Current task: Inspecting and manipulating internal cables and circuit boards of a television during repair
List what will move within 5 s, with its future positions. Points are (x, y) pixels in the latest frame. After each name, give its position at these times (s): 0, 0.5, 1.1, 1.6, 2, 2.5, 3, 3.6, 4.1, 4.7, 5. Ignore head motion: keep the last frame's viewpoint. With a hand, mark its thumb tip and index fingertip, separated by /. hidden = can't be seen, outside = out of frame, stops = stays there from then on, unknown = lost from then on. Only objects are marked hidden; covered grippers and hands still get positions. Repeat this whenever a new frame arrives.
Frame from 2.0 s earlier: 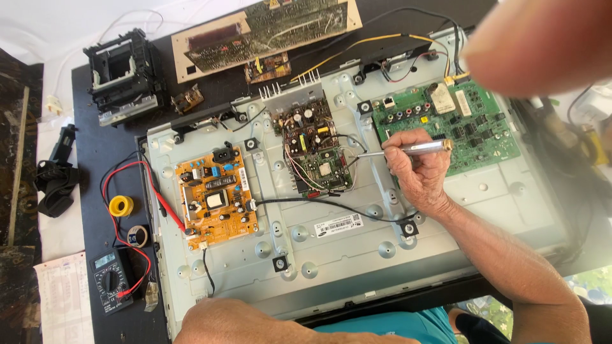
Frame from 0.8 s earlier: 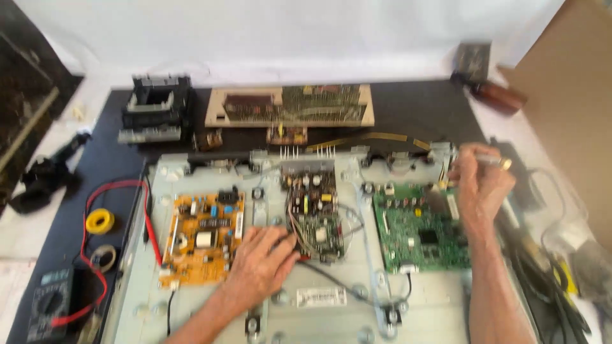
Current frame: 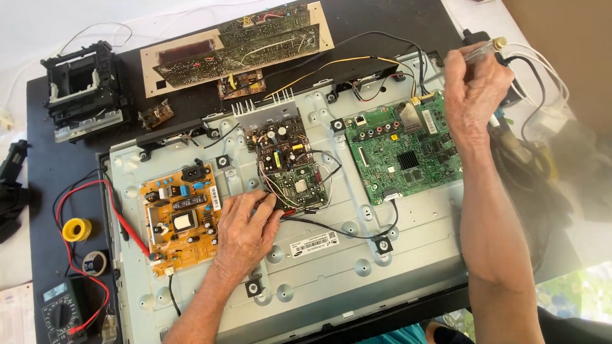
clear-handled tester screwdriver with brass cap: (473, 56) (445, 66) (471, 57) (467, 62) (473, 58) (434, 111) (356, 224) (365, 171) (354, 184) (296, 211) (288, 213)
left hand: (280, 209)/(273, 197) (280, 208)/(274, 195) (280, 207)/(274, 196) (281, 208)/(275, 196) (277, 208)/(270, 196) (277, 210)/(269, 198) (278, 209)/(269, 199) outside unknown
right hand: (462, 51)/(457, 62) (445, 63)/(441, 72) (465, 57)/(459, 65) (463, 61)/(460, 67) (465, 59)/(456, 70) (461, 88)/(437, 92) (337, 226)/(334, 211) (355, 169)/(353, 164) (341, 186)/(339, 179) (284, 217)/(283, 205) (275, 216)/(274, 208)

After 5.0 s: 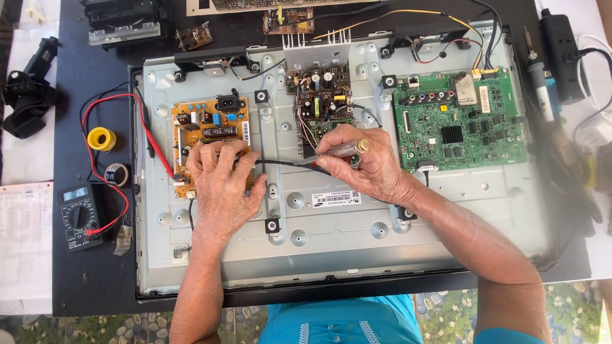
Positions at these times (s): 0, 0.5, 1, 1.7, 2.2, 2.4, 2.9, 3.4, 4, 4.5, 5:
clear-handled tester screwdriver with brass cap: (333, 154) (327, 157) (291, 162) (290, 170) (292, 166) (318, 158) (530, 64) (443, 65) (444, 58) (448, 60) (427, 75)
left hand: (263, 175)/(256, 158) (257, 172)/(254, 154) (254, 174)/(248, 161) (255, 170)/(251, 164) (254, 168)/(251, 164) (253, 168)/(251, 164) (253, 169)/(249, 162) (282, 154)/(267, 139) (406, 82)/(414, 63) (382, 79)/(404, 82) (390, 89)/(403, 87)
right hand: (319, 154)/(320, 145) (309, 158)/(306, 151) (281, 174)/(271, 161) (283, 180)/(273, 177) (286, 175)/(278, 166) (306, 169)/(298, 159) (531, 54)/(515, 53) (435, 60)/(440, 55) (435, 53)/(439, 51) (440, 53)/(441, 58) (408, 75)/(417, 68)

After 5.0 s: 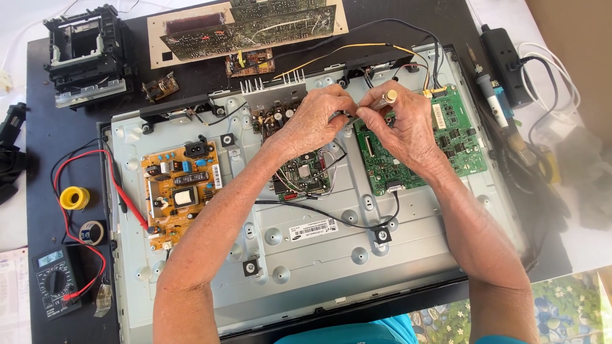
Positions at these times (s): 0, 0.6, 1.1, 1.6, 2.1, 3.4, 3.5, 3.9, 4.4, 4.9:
left hand: (346, 118)/(357, 115) (358, 122)/(360, 120) (361, 119)/(359, 117) (364, 121)/(358, 117) (361, 119)/(352, 115) (365, 109)/(357, 110) (367, 111)/(356, 109) (370, 110)/(366, 104) (378, 113)/(368, 104) (376, 113)/(370, 102)
right hand: (356, 107)/(362, 100) (360, 103)/(362, 100) (360, 105)/(364, 102) (353, 105)/(357, 100) (351, 92)/(356, 75) (352, 103)/(358, 89) (356, 99)/(362, 87) (360, 97)/(362, 83) (359, 101)/(374, 82) (368, 92)/(367, 78)

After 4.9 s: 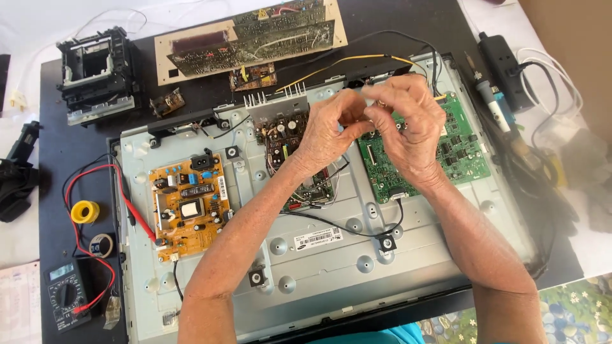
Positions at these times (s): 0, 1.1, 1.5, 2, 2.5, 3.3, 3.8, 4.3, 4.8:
clear-handled tester screwdriver with brass cap: (374, 109) (379, 107) (381, 110) (380, 110) (384, 105) (384, 110) (386, 113) (383, 110) (390, 107)
left hand: (376, 120)/(370, 110) (373, 128)/(377, 109) (380, 136)/(384, 111) (371, 123)/(378, 113) (371, 121)/(379, 112) (376, 128)/(374, 113) (375, 128)/(374, 118) (374, 131)/(368, 117) (346, 123)/(360, 122)
right hand: (366, 101)/(365, 88) (376, 99)/(385, 81) (378, 100)/(381, 84) (377, 101)/(383, 89) (383, 96)/(388, 85) (373, 106)/(380, 91) (377, 103)/(382, 96) (375, 105)/(383, 91) (387, 99)/(390, 86)

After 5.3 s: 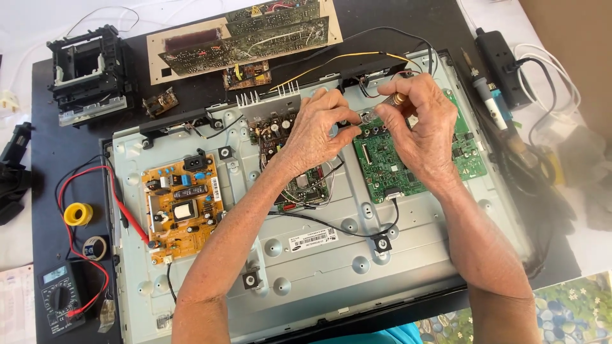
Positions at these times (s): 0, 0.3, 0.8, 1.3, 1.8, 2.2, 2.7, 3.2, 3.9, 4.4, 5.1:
clear-handled tester screwdriver with brass cap: (382, 108) (382, 109) (379, 113) (378, 112) (376, 113) (370, 114) (367, 119) (366, 119) (363, 123) (363, 123) (358, 125)
left hand: (354, 128)/(358, 123) (360, 126)/(359, 121) (363, 129)/(360, 125) (362, 127)/(358, 125) (361, 128)/(355, 126) (361, 128)/(357, 125) (365, 134)/(356, 128) (362, 131)/(362, 127) (343, 139)/(345, 131) (335, 138)/(340, 136) (314, 137)/(319, 141)
right hand: (379, 101)/(382, 88) (377, 102)/(381, 90) (373, 107)/(377, 93) (372, 107)/(376, 95) (370, 109)/(374, 96) (366, 109)/(371, 94) (357, 114)/(363, 97) (358, 116)/(373, 100) (369, 114)/(369, 102) (370, 114)/(370, 102) (366, 117)/(368, 107)

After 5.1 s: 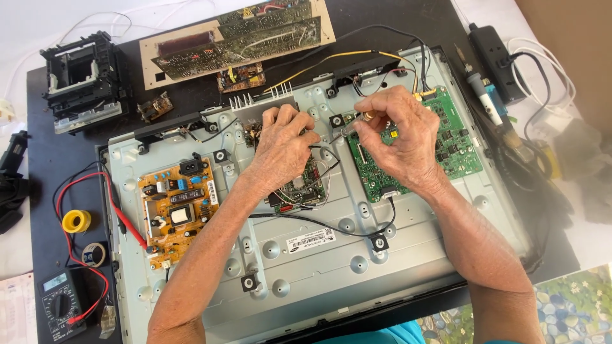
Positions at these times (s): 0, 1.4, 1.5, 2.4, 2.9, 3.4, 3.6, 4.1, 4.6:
clear-handled tester screwdriver with brass cap: (350, 127) (349, 130) (349, 129) (345, 131) (350, 132) (345, 136) (344, 137) (379, 122) (417, 190)
left hand: (309, 140)/(313, 144) (325, 146)/(321, 142) (324, 146)/(321, 141) (325, 147)/(323, 145) (325, 145)/(324, 142) (319, 144)/(320, 138) (318, 144)/(321, 139) (314, 144)/(315, 141) (337, 220)/(338, 205)
right hand: (358, 119)/(359, 109) (353, 122)/(354, 113) (354, 122)/(354, 113) (351, 123)/(352, 114) (354, 122)/(356, 114) (347, 131)/(347, 122) (343, 135)/(341, 122) (394, 109)/(391, 107) (399, 191)/(422, 168)

